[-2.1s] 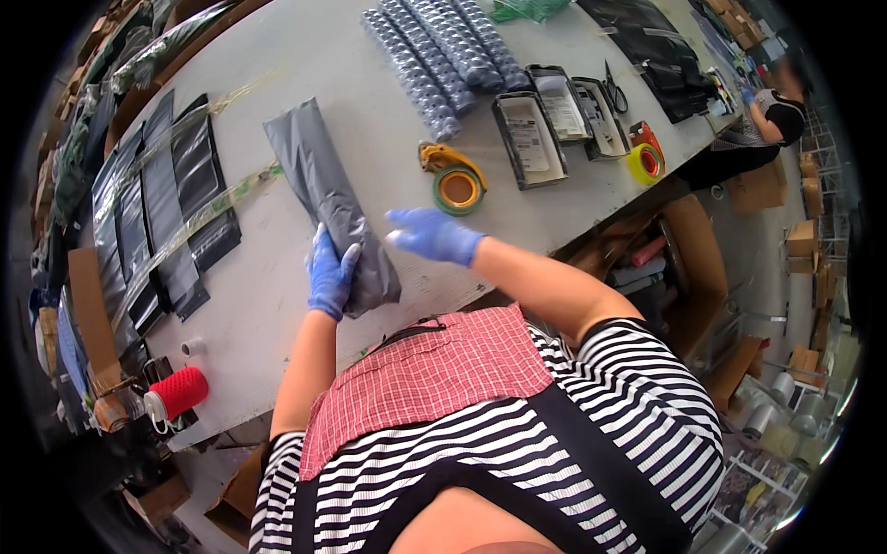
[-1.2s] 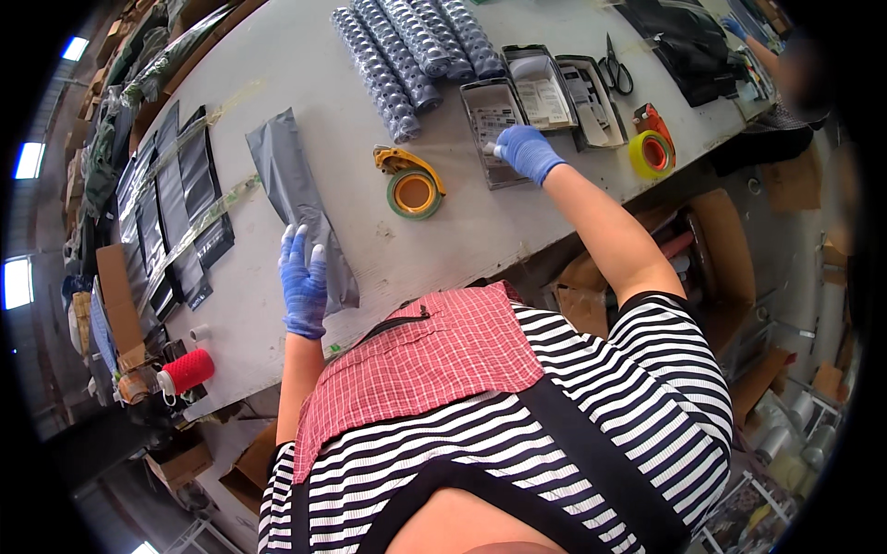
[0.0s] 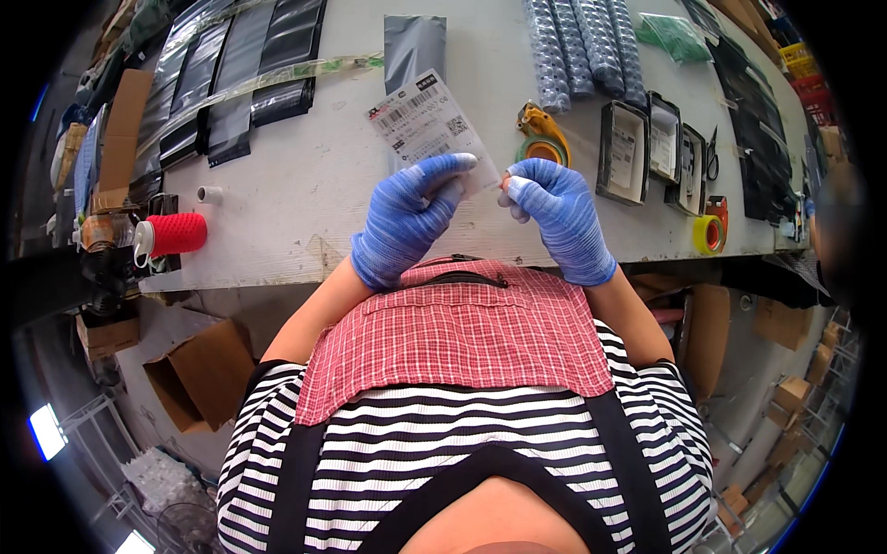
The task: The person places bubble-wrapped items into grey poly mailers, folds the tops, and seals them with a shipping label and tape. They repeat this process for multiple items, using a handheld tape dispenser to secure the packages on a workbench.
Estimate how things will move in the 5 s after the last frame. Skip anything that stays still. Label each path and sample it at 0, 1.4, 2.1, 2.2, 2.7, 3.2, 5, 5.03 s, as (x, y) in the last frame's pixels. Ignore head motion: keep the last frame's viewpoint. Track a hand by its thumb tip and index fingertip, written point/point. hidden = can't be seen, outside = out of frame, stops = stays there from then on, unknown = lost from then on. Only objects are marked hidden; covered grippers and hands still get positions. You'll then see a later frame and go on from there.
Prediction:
grey poly mailer: (413, 76) (413, 76) (413, 76) (413, 76) (413, 76) (407, 125) (359, 122) (361, 122)
white shipping label: (430, 132) (470, 183) (414, 67) (414, 80) (410, 87) (418, 95) hidden hidden
orange tape dispenser with green tape: (543, 140) (543, 140) (543, 140) (543, 140) (543, 140) (541, 151) (472, 187) (481, 189)
left hand: (456, 191)/(468, 163) (470, 169)/(474, 175) (388, 95)/(397, 90) (388, 105)/(399, 101) (463, 107)/(459, 86) (435, 153)/(416, 106) (400, 205)/(356, 164) (396, 204)/(356, 164)
right hand: (513, 181)/(504, 188) (485, 178)/(482, 176) (614, 301)/(618, 309) (600, 316)/(603, 322) (575, 264)/(578, 268) (546, 159)/(558, 146) (495, 210)/(481, 168) (502, 213)/(489, 170)

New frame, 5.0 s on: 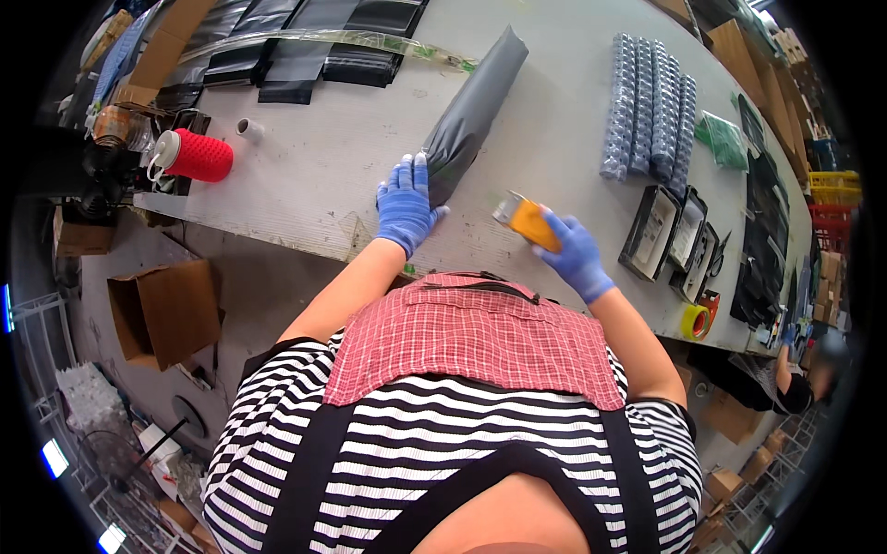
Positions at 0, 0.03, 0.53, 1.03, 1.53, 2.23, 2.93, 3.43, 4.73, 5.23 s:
grey poly mailer: (464, 125) (465, 125) (432, 121) (439, 112) (461, 28) hidden hidden hidden hidden hidden
white shipping label: hidden hidden (478, 70) (465, 80) (471, 3) hidden hidden hidden hidden hidden
orange tape dispenser with green tape: (528, 222) (535, 226) (521, 207) (569, 203) (573, 192) (573, 192) (566, 192) (576, 214) stops
grey poly mailer: hidden hidden hidden hidden (329, 23) (329, 23) (324, 24) (388, 118) (352, 129) (350, 136)
bubble-wrapped roll: (619, 108) (619, 108) (619, 108) (619, 108) (619, 108) (619, 108) (619, 108) (623, 105) (474, 252) (480, 255)
left hand: (444, 211)/(419, 156) (441, 208)/(417, 156) (397, 150)/(422, 152) (426, 148)/(398, 132) (474, 82)/(469, 74) (300, 77)/(303, 63) (304, 70)/(302, 72) (449, 141)/(436, 141) (398, 199)/(398, 198) (399, 212)/(372, 206)
right hand: (534, 247)/(537, 206) (540, 251)/(543, 210) (513, 190)/(507, 177) (581, 184)/(586, 172) (446, 136)/(452, 129) (528, 182)/(527, 179) (556, 219)/(589, 193) (612, 153)/(633, 145) (546, 302)/(544, 262) (539, 312)/(524, 281)

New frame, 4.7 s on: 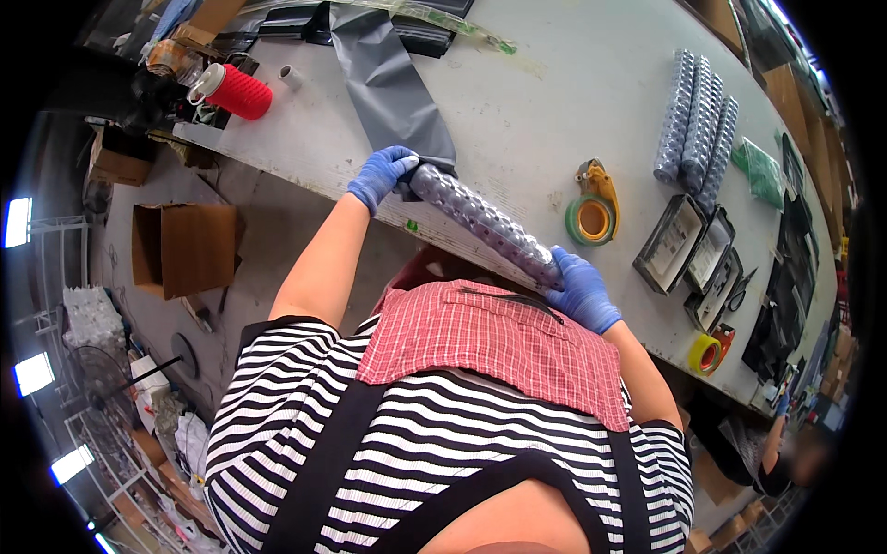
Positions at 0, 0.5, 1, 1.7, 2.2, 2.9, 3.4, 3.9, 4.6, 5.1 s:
grey poly mailer: (388, 90) (385, 95) (375, 97) (564, 4) (512, 73) (556, 35) (521, 54) (519, 94) (508, 72) (509, 74)
bubble-wrapped roll: (485, 224) (488, 226) (481, 213) (549, 152) (506, 193) (527, 182) (511, 185) (500, 228) hidden hidden
left hand: (418, 160)/(420, 160) (416, 171)/(393, 163) (436, 199)/(428, 200) (539, 75)/(531, 72) (491, 141)/(489, 139) outside (495, 135)/(492, 129) (484, 207)/(485, 206) (450, 163)/(448, 166) (448, 165)/(448, 163)
right hand: (549, 290)/(554, 248) (538, 294)/(529, 262) (530, 275)/(538, 231) (527, 176)/(563, 151) (523, 120)/(554, 124) (533, 109)/(554, 113) (542, 132)/(542, 132) (530, 227)/(525, 222) (539, 232)/(533, 234) (693, 256)/(700, 246)

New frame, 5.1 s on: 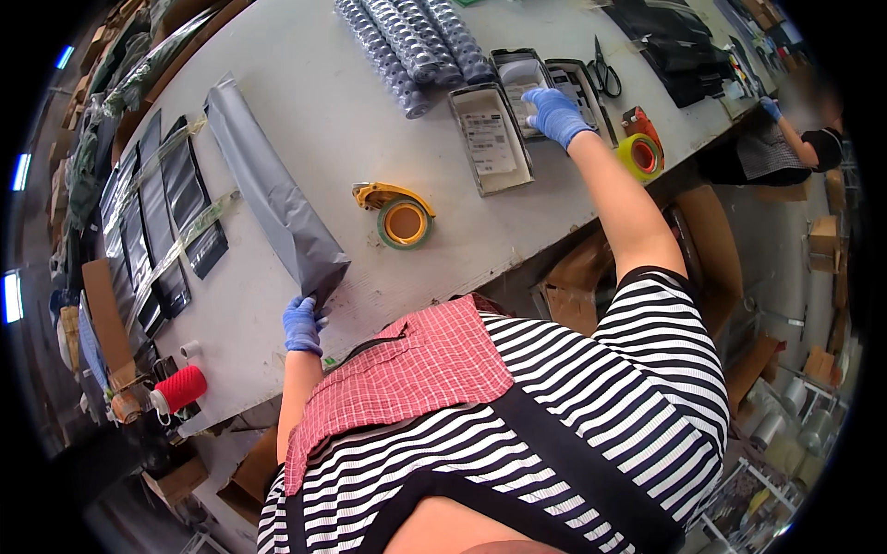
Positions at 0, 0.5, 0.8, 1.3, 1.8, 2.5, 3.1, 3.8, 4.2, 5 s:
grey poly mailer: (274, 191) (281, 199) (280, 204) (276, 201) (274, 196) (295, 206) (299, 214) (297, 227) (300, 226) (286, 234)
small white paper slip: (523, 94) (529, 91) (520, 86) (337, 287) hidden hidden hidden hidden hidden hidden
left hand: (311, 295)/(312, 292) (317, 293)/(304, 286) (318, 292)/(297, 275) (316, 282)/(309, 276) (316, 283)/(311, 271) (343, 280)/(349, 278) (336, 295)/(338, 297) (326, 293)/(336, 296) (290, 279)/(286, 259) (289, 269)/(299, 248)
right hand: (531, 116)/(528, 100) (534, 112)/(538, 109) (538, 93)/(539, 86) (371, 272)/(369, 271) (335, 253)/(339, 251) (357, 252)/(373, 235) (378, 268)/(385, 274) (340, 317)/(337, 311) (507, 331)/(513, 327) (352, 267)/(337, 264)

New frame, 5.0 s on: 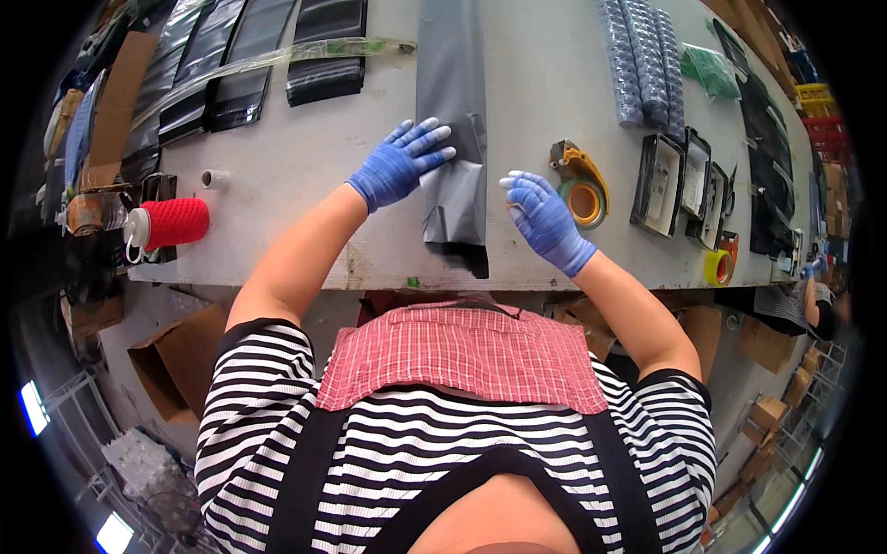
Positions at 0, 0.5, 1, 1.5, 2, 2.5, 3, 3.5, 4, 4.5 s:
grey poly mailer: (453, 125) (454, 137) (440, 131) (441, 137) (442, 115) (441, 107) (447, 120) (474, 145) (511, 170) (503, 150)
white shipping label: (657, 187) (657, 187) (657, 187) (657, 187) (657, 187) (657, 187) (657, 187) (644, 177) (655, 186) (568, 196)
left hand: (419, 160)/(454, 148) (431, 165)/(458, 155) (416, 164)/(440, 154) (416, 165)/(438, 155) (414, 195)/(407, 202) (462, 167)/(456, 125) (457, 204)/(420, 144) (477, 231)/(437, 176) (493, 200)/(475, 156) (564, 228)/(566, 200)
right hand: (513, 205)/(505, 193) (488, 212)/(482, 206) (472, 207)/(463, 196) (470, 198)/(462, 191) (483, 172)/(488, 178) (472, 156)/(477, 133) (462, 197)/(470, 171) (641, 196)/(638, 188) (654, 187)/(655, 185) (610, 246)/(608, 225)

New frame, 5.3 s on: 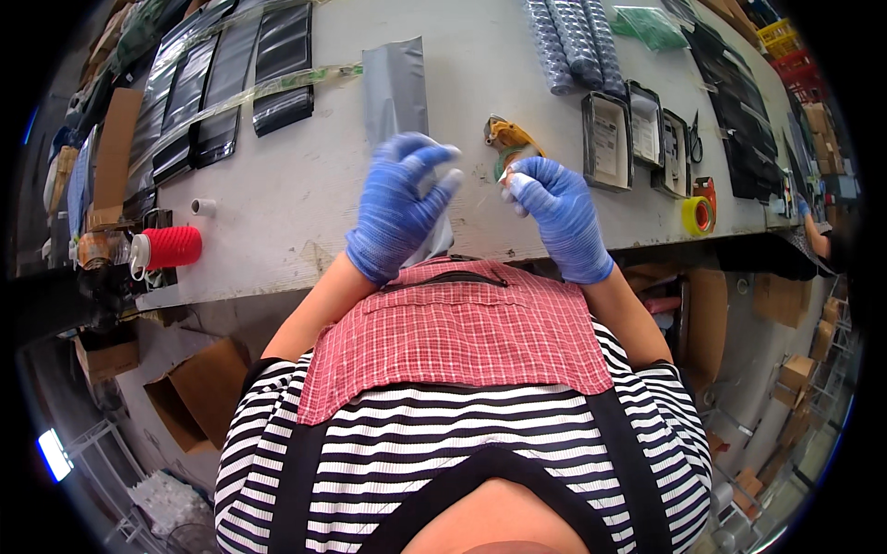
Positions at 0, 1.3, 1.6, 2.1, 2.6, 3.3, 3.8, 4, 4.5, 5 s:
orange tape dispenser with green tape: (513, 148) (513, 148) (515, 158) (509, 172) (476, 188) (360, 162) (465, 186) (414, 165) (497, 135) (496, 135)
grey poly mailer: (399, 125) (399, 125) (397, 137) (383, 141) (387, 142) (357, 130) (369, 128) (364, 129) (360, 124) (359, 107)
white shipping label: (504, 177) (395, 104) (398, 109) (391, 102) (390, 104) hidden hidden hidden (362, 81) (345, 81)
left hand: (458, 182)/(450, 152) (432, 118)/(427, 109) (438, 151)/(430, 126) (436, 153)/(436, 152) (388, 171)/(390, 181) (351, 189)/(321, 158) (362, 194)/(333, 165) (353, 175)/(357, 168) (321, 165)/(316, 167) (373, 129)/(369, 124)
right hand: (513, 180)/(503, 184) (571, 258)/(574, 257) (534, 163)/(546, 139) (514, 180)/(521, 152) (495, 220)/(499, 169) (394, 182)/(395, 139) (494, 209)/(477, 164) (441, 182)/(425, 150) (505, 122)/(502, 120) (375, 206)/(378, 203)

